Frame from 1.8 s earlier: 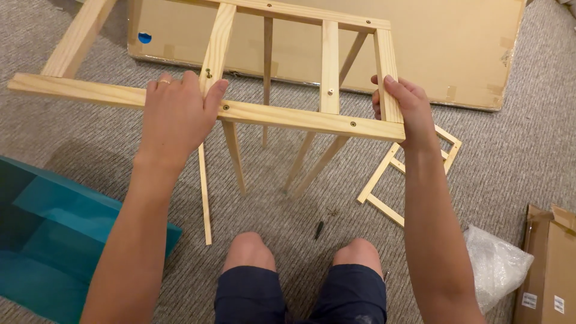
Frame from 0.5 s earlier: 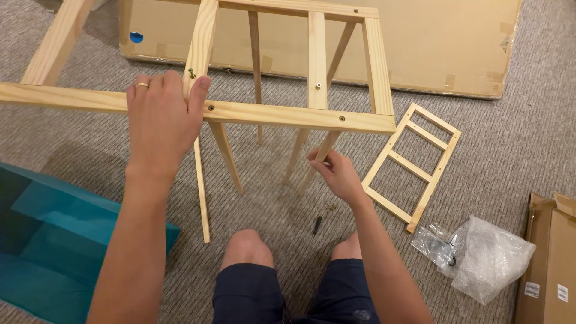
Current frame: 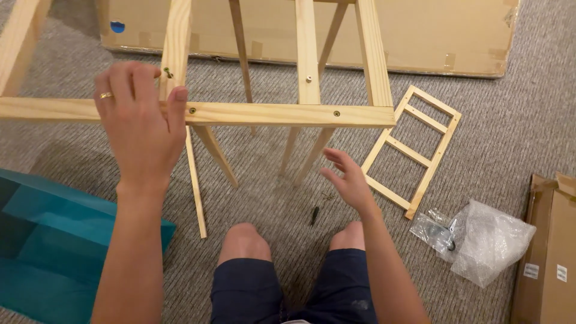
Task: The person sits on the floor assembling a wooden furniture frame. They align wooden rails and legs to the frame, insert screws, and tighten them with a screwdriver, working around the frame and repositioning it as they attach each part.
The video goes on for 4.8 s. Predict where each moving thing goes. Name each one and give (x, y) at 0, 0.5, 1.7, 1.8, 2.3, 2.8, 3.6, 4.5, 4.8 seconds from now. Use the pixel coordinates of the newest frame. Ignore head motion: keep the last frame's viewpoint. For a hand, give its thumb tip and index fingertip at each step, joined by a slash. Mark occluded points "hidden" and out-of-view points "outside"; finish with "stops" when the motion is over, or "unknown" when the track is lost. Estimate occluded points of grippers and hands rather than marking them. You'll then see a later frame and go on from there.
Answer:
large wooden frame with legs: (216, 61) (219, 63) (206, 68) (205, 66) (204, 66) (204, 67) (206, 64) (199, 67) (199, 64)
red-handled screwdriver: hidden hidden (416, 12) (392, 17) (338, 10) (326, 11) (309, 24) (295, 32) (293, 50)
left hand: (183, 90)/(157, 85) (194, 110)/(167, 90) (313, 118)/(319, 107) (314, 113)/(319, 104) (311, 110)/(313, 88) (310, 115)/(308, 87) (323, 103)/(324, 98) (313, 105)/(311, 99) (311, 103)/(312, 102)
right hand: (324, 170)/(329, 153) (374, 266)/(386, 269) outside outside outside outside (324, 26)/(317, 22) (306, 36)/(322, 20) (303, 48)/(336, 23)

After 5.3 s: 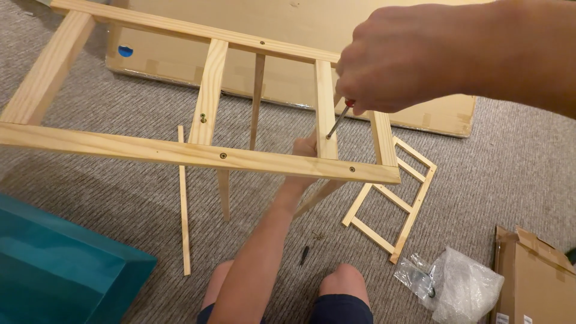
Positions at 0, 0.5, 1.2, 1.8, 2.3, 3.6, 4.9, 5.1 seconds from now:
large wooden frame with legs: (234, 101) (234, 105) (234, 103) (235, 104) (236, 99) (246, 102) (239, 102) (234, 104)
red-handled screwdriver: (348, 105) (349, 104) (340, 113) (355, 102) (353, 112) (351, 103) (361, 105) (362, 96)
left hand: (333, 149)/(331, 135) (336, 153)/(330, 152) (334, 149)/(330, 146) (336, 148)/(332, 143) (337, 151)/(332, 143) (339, 159)/(342, 126) (315, 153)/(318, 150) (315, 159)/(316, 146)
right hand: (362, 108)/(377, 89) (372, 95)/(368, 81) (369, 84)/(362, 77) (374, 111)/(357, 83) (358, 120)/(365, 95) (350, 33)/(371, 66) (365, 30)/(371, 72) (369, 28)/(369, 64)

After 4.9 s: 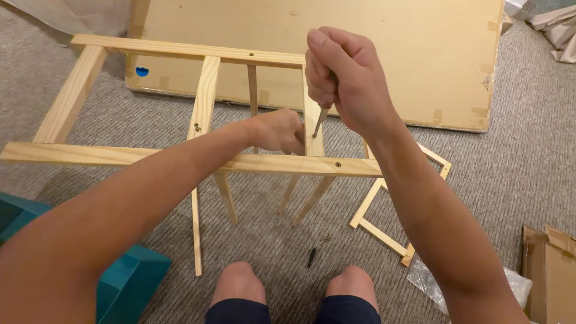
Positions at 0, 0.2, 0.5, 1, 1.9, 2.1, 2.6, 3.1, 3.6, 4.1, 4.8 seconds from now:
large wooden frame with legs: (228, 108) (224, 110) (224, 115) (236, 118) stops
red-handled screwdriver: (325, 106) (328, 94) (336, 87) (374, 54) (398, 68) (395, 59) (378, 69) (376, 82) (370, 86) (386, 70) (379, 69)
left hand: (303, 154)/(308, 151) (304, 160)/(308, 147) (301, 169)/(309, 153) (324, 175)/(322, 173) (331, 162)/(331, 162) (334, 165)/(330, 172) (333, 164)/(325, 168) stops
right hand: (319, 33)/(333, 72) (324, 30)/(331, 65) (327, 34)/(344, 83) (331, 49)/(354, 75) (334, 40)/(337, 75) (326, 59)/(345, 86) (335, 51)/(351, 81) (317, 84)/(340, 109) (311, 72)/(339, 94) (342, 60)/(367, 79) (320, 70)/(329, 97)

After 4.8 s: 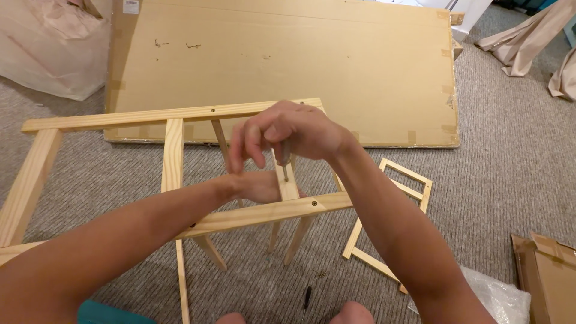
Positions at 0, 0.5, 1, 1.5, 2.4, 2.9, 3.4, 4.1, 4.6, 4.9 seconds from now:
large wooden frame with legs: (198, 167) (193, 165) (193, 170) (191, 165) (189, 154) (190, 155) (194, 155) (204, 156) stops
red-handled screwdriver: (283, 153) (279, 164) (293, 141) (422, 255) (336, 298) stops
thin wooden rod: (182, 265) (182, 265) (182, 265) (182, 265) (182, 265) (182, 265) (182, 265) (177, 252) (159, 240) (175, 218)
left hand: (302, 200)/(298, 205) (304, 195)/(297, 200) (295, 209)/(294, 209) (273, 200)/(275, 192) (180, 238)/(164, 209) (178, 234)/(173, 208) (184, 239)/(170, 207) (196, 320)/outside (158, 269)/(146, 272) (160, 197)/(158, 188)
right hand: (263, 125)/(277, 148) (268, 108)/(282, 137) (326, 73)/(310, 109) (451, 254)/(434, 253) (295, 214)/(289, 201) (271, 223)/(263, 217) (281, 214)/(274, 195) (332, 303)/(330, 302) (274, 293)/(270, 287) (191, 211)/(183, 197)

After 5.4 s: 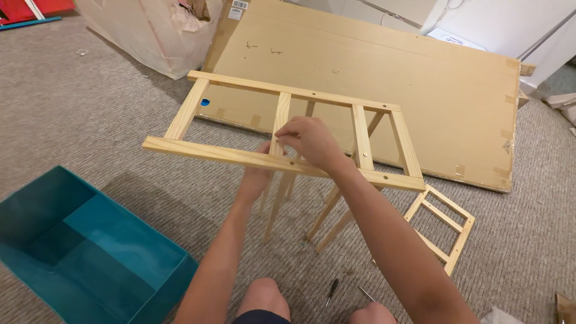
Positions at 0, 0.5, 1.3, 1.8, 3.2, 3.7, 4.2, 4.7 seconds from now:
red-handled screwdriver: (367, 294) (367, 294) (367, 294) (386, 303) (329, 122) (308, 93) (300, 98) (295, 99)
thin wooden rod: (265, 193) (264, 191) (237, 211) (238, 229) (256, 188) (271, 230) (281, 224) (276, 228)
left hand: (279, 154)/(283, 147) (271, 153)/(278, 144) (219, 203)/(225, 197) (240, 186)/(233, 202) (271, 176)/(260, 170) (264, 160)/(273, 152) stops
right hand: (283, 138)/(279, 134) (278, 138)/(277, 134) (296, 151)/(295, 133) (397, 300)/(399, 297) (353, 107)/(350, 84) (322, 77)/(314, 58) (313, 79)/(305, 60) (303, 78)/(305, 62)

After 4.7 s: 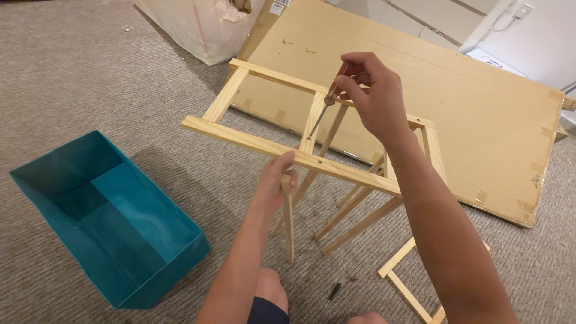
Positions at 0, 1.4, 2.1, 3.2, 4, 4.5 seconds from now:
red-handled screwdriver: (330, 97) (325, 103) (319, 104) (311, 140) (316, 156) (315, 157)
thin wooden rod: (289, 221) (296, 222) (297, 222) (268, 211) (278, 187) (253, 211)
left hand: (291, 153)/(301, 148) (291, 156)/(301, 146) (290, 156)/(301, 147) (258, 167)/(263, 166) (305, 153)/(311, 141) (309, 154)/(316, 139)
right hand: (341, 78)/(344, 63) (313, 96)/(331, 90) (307, 100)/(311, 82) (302, 154)/(311, 137) (311, 175)/(320, 135) (311, 178)/(316, 134)

